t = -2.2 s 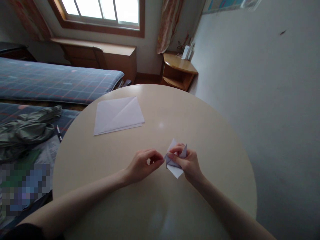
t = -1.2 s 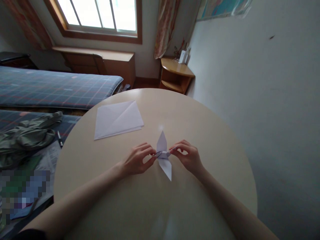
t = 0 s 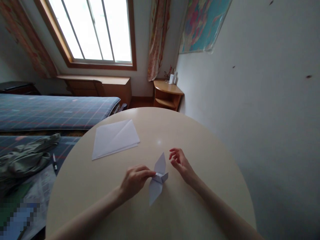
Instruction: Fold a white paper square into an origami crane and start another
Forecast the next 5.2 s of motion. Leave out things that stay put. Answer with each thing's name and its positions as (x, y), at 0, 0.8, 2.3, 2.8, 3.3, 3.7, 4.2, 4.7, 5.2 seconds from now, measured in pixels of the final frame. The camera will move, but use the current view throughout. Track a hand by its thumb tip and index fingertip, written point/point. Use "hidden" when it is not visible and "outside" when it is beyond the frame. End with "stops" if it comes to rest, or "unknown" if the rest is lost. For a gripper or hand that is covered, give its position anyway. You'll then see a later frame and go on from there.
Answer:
white origami crane: (158, 179) (197, 145) (198, 146) (199, 147) (199, 143) stops
white paper square: (115, 138) (115, 138) (119, 139) (130, 141) (155, 159) (154, 157) (153, 155) (155, 158) (158, 157)
left hand: (154, 173)/(157, 175) (187, 148)/(186, 148) (128, 150)/(129, 146) (138, 155)/(139, 150) (157, 183)/(162, 177) (147, 177)/(152, 175) (144, 166)/(143, 167) (145, 166)/(149, 157) (152, 174)/(158, 166)
right hand: (172, 159)/(169, 153) (210, 140)/(208, 148) (158, 149)/(154, 148) (203, 146)/(210, 142) (200, 141)/(207, 138) (173, 169)/(163, 159) (172, 174)/(167, 162) (173, 159)/(169, 153) (168, 166)/(162, 157)

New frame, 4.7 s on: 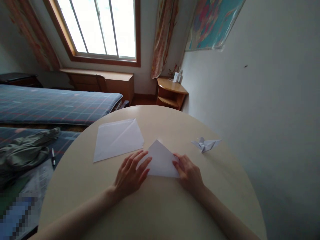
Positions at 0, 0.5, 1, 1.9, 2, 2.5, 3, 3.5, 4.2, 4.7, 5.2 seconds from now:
white paper square: (159, 162) (162, 161) (160, 161) (160, 164) (160, 163) (160, 167) (161, 166) (157, 166) (162, 161) (165, 181) (160, 181)
left hand: (147, 168)/(151, 159) (153, 177)/(160, 168) (157, 190)/(162, 173) (135, 183)/(138, 178) (137, 178)/(138, 178) (132, 179)/(137, 175) (133, 156)/(136, 154) (146, 161)/(140, 155) (144, 166)/(152, 166) (135, 178)/(152, 179) (150, 180)/(153, 164)
right hand: (176, 162)/(172, 155) (171, 169)/(164, 159) (166, 170)/(165, 156) (191, 172)/(191, 158) (192, 172)/(192, 158) (195, 171)/(191, 157) (190, 163)/(181, 154) (170, 168)/(165, 157) (194, 150)/(185, 148) (175, 169)/(165, 162) (188, 208)/(167, 178)

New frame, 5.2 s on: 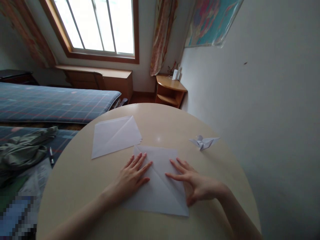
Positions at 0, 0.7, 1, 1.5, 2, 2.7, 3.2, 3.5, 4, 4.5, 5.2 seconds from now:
white paper square: (158, 179) (157, 179) (159, 186) (161, 195) (158, 200) (156, 202) (162, 204) (164, 205) (164, 205) (162, 204) (163, 189)
left hand: (149, 178)/(152, 162) (147, 177)/(154, 165) (149, 181)/(158, 170) (147, 174)/(154, 168) (149, 174)/(147, 164) (148, 176)/(147, 168) (152, 175)/(150, 174) (153, 176)/(149, 179) (153, 175)/(150, 183) (151, 173)/(150, 182) (143, 170)/(143, 176)
right hand: (186, 205)/(166, 176) (179, 200)/(168, 193) (180, 211)/(171, 206) (167, 168)/(167, 174) (162, 171)/(163, 174) (161, 172)/(164, 172) (164, 173)/(162, 174) (165, 171)/(166, 177) (167, 172)/(167, 178) (168, 169)/(168, 171) (180, 156)/(178, 156)

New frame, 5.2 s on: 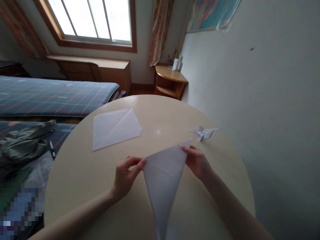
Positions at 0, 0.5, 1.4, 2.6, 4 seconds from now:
white paper square: (164, 177) (159, 194) (163, 190) (164, 199) (164, 200)
left hand: (144, 160)/(145, 166) (155, 170)/(151, 177) (168, 160)/(165, 165) (168, 169)/(164, 171) (168, 169)/(164, 171)
right hand: (181, 147)/(179, 147) (170, 158)/(170, 157) (173, 150)/(171, 153) (173, 153)/(174, 156) (175, 150)/(174, 153)

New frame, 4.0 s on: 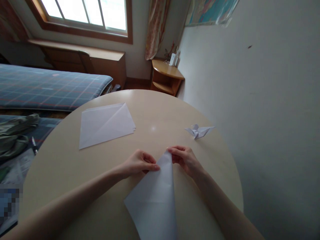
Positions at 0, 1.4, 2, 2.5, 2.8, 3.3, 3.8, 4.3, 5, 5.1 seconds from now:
white paper square: (155, 201) (155, 202) (155, 202) (155, 200) (154, 200) (154, 198) (154, 197) (155, 195) (156, 187) (154, 188)
left hand: (161, 169)/(157, 170) (161, 170)/(157, 171) (161, 169)/(156, 169) (160, 169)/(156, 169) (161, 168)/(157, 170) (161, 168)/(156, 171) (160, 168)/(156, 171) (160, 164)/(153, 166) (158, 160)/(152, 163) (157, 160)/(152, 162)
right hand: (168, 149)/(168, 151) (170, 145)/(175, 148) (168, 149)/(170, 154) (165, 155)/(166, 160) (165, 156)/(167, 160) (166, 155)/(168, 159) (165, 154)/(167, 158) (165, 154)/(166, 159) (162, 155)/(162, 160) (162, 155)/(161, 160)

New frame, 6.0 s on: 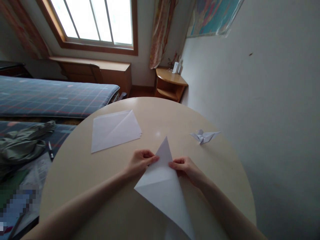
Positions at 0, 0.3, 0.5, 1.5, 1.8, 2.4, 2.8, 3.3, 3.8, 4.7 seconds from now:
white paper square: (162, 183) (162, 181) (160, 178) (158, 169) (157, 167) (154, 161) (152, 159) (150, 156) (153, 154) (160, 185)
left hand: (161, 158)/(155, 162) (160, 156)/(156, 160) (158, 154)/(154, 157) (152, 146)/(149, 148) (151, 144)/(149, 147) (147, 141)/(145, 144) (144, 139)/(142, 142) (143, 137)/(140, 140) (143, 138)/(140, 140) (149, 144)/(154, 171)
right hand: (169, 164)/(168, 169) (168, 165)/(167, 170) (169, 164)/(169, 171) (168, 162)/(172, 167) (168, 162)/(171, 167) (169, 162)/(173, 167) (170, 164)/(174, 169) (173, 167)/(174, 168) (178, 162)/(174, 157) (174, 158)/(176, 163)

